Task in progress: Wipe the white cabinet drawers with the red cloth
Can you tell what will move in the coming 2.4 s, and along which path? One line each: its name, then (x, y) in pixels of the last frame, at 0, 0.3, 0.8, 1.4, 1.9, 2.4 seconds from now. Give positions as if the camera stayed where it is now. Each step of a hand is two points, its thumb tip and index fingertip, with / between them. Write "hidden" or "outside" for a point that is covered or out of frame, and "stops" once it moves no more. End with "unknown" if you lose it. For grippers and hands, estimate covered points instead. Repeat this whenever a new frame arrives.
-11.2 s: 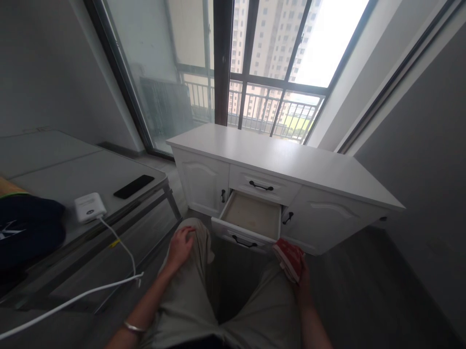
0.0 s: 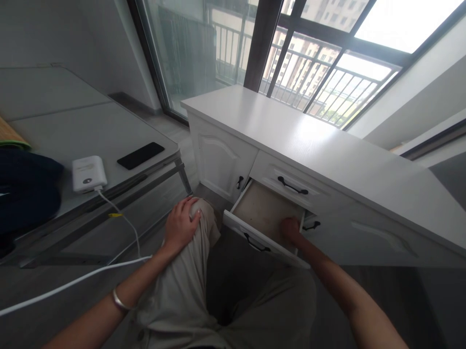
red cloth: (285, 229) (291, 243) (326, 260) (342, 282) (327, 282) hidden
right hand: (283, 228)/(284, 230) (284, 242)/(287, 246) (338, 278)/(338, 261) (361, 305)/(363, 282) (325, 288)/(333, 267) unknown

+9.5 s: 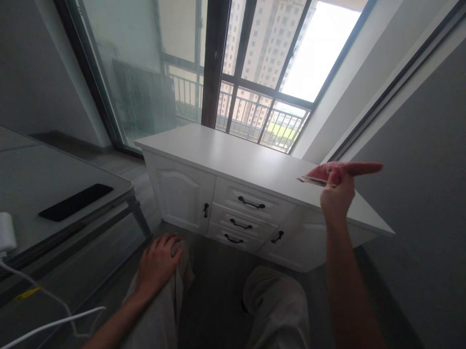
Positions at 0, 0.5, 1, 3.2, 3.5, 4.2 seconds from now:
red cloth: (336, 173) (268, 175) stops
left hand: (177, 246)/(180, 240) (175, 247)/(179, 241) (183, 240)/(186, 239) (210, 213)/(203, 221) (210, 213)/(206, 222) (209, 213)/(210, 219)
right hand: (330, 173)/(328, 172) (270, 190)/(267, 180) (273, 243)/(273, 246) (265, 242)/(268, 245) stops

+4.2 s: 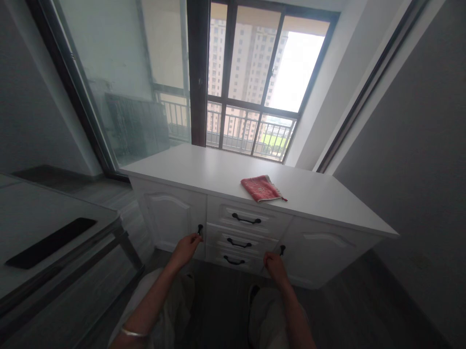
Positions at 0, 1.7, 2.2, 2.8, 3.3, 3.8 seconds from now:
left hand: (201, 237)/(203, 243) (205, 237)/(206, 245) (208, 236)/(210, 244) (210, 234)/(212, 242) (218, 234)/(220, 241) (253, 227)/(252, 222)

